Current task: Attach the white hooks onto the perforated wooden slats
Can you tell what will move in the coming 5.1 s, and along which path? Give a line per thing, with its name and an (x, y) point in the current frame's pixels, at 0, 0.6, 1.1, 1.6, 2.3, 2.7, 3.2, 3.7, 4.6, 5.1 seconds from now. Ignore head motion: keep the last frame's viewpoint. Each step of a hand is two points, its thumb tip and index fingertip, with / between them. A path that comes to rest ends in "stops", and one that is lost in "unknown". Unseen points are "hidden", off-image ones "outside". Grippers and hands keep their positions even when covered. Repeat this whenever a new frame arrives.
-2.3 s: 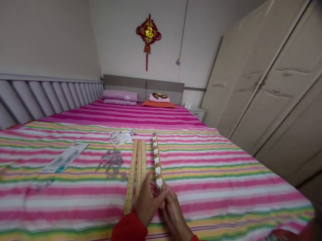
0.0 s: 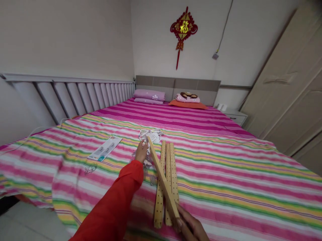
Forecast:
perforated wooden slat: (162, 177) (163, 177) (163, 177) (179, 178) (183, 182) (180, 180) stops
left hand: (147, 142)/(145, 140) (147, 143)/(146, 146) (150, 143)/(150, 147) unknown

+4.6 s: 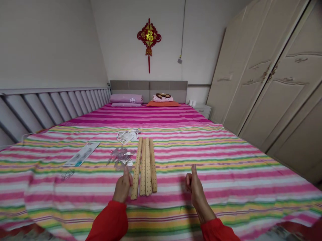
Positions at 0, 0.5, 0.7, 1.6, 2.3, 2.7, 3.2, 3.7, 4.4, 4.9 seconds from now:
white hook: hidden hidden hidden hidden (153, 172) (154, 176) (154, 177) (157, 179) stops
left hand: (127, 167)/(129, 185) (127, 163)/(127, 165) (126, 163)/(126, 164) (131, 159)/(129, 160) (148, 174)/(151, 176) (153, 184)/(152, 182) (160, 185)/(160, 190) (157, 190)/(161, 190) (149, 187)/(152, 184) (150, 186)/(154, 182)
right hand: (194, 166)/(190, 183) (186, 169)/(184, 188) (180, 169)/(178, 187) (162, 171)/(164, 186) (155, 176)/(155, 174) (156, 174)/(156, 175) (158, 176)/(158, 183) (156, 182)/(156, 183) (154, 177)/(154, 178) (154, 177)/(154, 179)

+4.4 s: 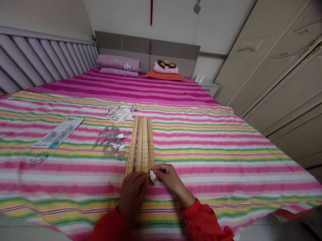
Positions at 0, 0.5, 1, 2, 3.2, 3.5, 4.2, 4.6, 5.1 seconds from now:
perforated wooden slat: (151, 149) (151, 149) (151, 149) (151, 149) (159, 155) stops
white hook: (152, 176) (153, 176) (153, 177) (153, 176) (160, 186) (159, 186) (160, 182) stops
left hand: (145, 180)/(149, 176) (146, 180)/(151, 174) (148, 180)/(152, 174) (147, 179)/(151, 172) (157, 188)/(161, 179) (158, 189)/(161, 179) (122, 138)/(122, 134) (126, 137)/(125, 128) (122, 142)/(117, 137)
right hand: (152, 170)/(152, 170) (152, 169)/(151, 170) (153, 170)/(153, 169) (151, 162)/(156, 170) (163, 185)/(157, 177) (163, 184)/(157, 177) (167, 177)/(161, 175) (164, 174)/(159, 173) (151, 172)/(149, 171)

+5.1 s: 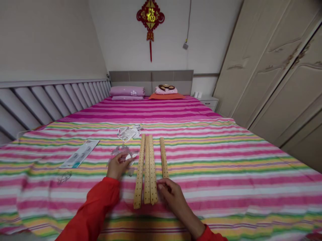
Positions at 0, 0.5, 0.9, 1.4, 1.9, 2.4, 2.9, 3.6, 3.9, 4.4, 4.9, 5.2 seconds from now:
white hook: (134, 156) (135, 166) (139, 176) (138, 175) (148, 170) (158, 176) (165, 175) (166, 178) stops
white hook: (128, 157) (130, 172) (133, 181) (133, 181) (132, 170) stops
left hand: (132, 158)/(128, 154) (132, 176)/(129, 168) (134, 185)/(132, 178) (134, 184)/(131, 178) (132, 173)/(134, 167) (157, 182)/(155, 177) (167, 179)/(163, 178) (166, 184)/(166, 178) (164, 185)/(166, 178) stops
right hand: (158, 184)/(156, 183) (148, 170)/(147, 174) (140, 169)/(142, 174) (142, 176)/(138, 176) (151, 169)/(153, 169) (160, 178)/(163, 178) (169, 174)/(170, 173) (167, 175)/(167, 174) (167, 175)/(166, 175) (168, 176)/(167, 175) (168, 174)/(169, 175) (169, 176)/(170, 177)

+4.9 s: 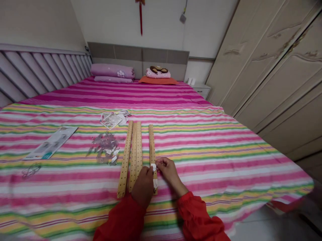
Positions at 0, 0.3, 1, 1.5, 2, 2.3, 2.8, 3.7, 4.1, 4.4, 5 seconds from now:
white hook: (114, 159) (114, 159) (114, 159) (114, 159) (114, 159) (114, 159) (113, 160) (126, 167) (146, 162) (150, 159) (154, 152)
left hand: (149, 174)/(155, 167) (148, 174)/(153, 167) (147, 177)/(154, 166) (146, 174)/(153, 165) (107, 163)/(106, 163) (107, 165)/(107, 166) (108, 165)/(106, 167) (120, 162)/(122, 163) (141, 156)/(145, 156) (145, 155)/(145, 155) (153, 154)/(152, 157)
right hand: (155, 163)/(156, 163) (156, 164)/(157, 165) (155, 163)/(156, 165) (154, 162)/(158, 164) (157, 160)/(158, 163) (147, 161)/(149, 163) (122, 176)/(121, 177) (131, 162)/(131, 164) (148, 159)/(150, 157) (148, 165)/(154, 160) (156, 152)/(157, 153)

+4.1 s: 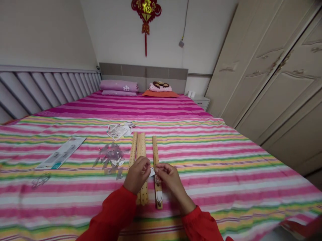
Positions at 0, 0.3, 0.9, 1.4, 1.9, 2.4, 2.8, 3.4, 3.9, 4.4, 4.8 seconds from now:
white hook: (152, 173) (155, 169) (160, 163) (158, 166) stops
left hand: (147, 166)/(151, 167) (150, 166)/(151, 165) (159, 165)/(158, 168) (157, 165)/(155, 163) (155, 168)/(159, 164) (157, 168)/(160, 168) (156, 168)/(158, 168) (154, 169)/(159, 167) (155, 169)/(159, 163) (156, 169)/(160, 167) (129, 159)/(131, 159)
right hand: (154, 169)/(156, 167) (154, 175)/(159, 171) (162, 162)/(162, 164) (159, 165)/(161, 164) (158, 165)/(160, 165) (160, 166)/(160, 166) (159, 165)/(161, 166) (160, 165)/(159, 164) (160, 165)/(159, 165) (159, 166)/(157, 165) (161, 165)/(160, 164)

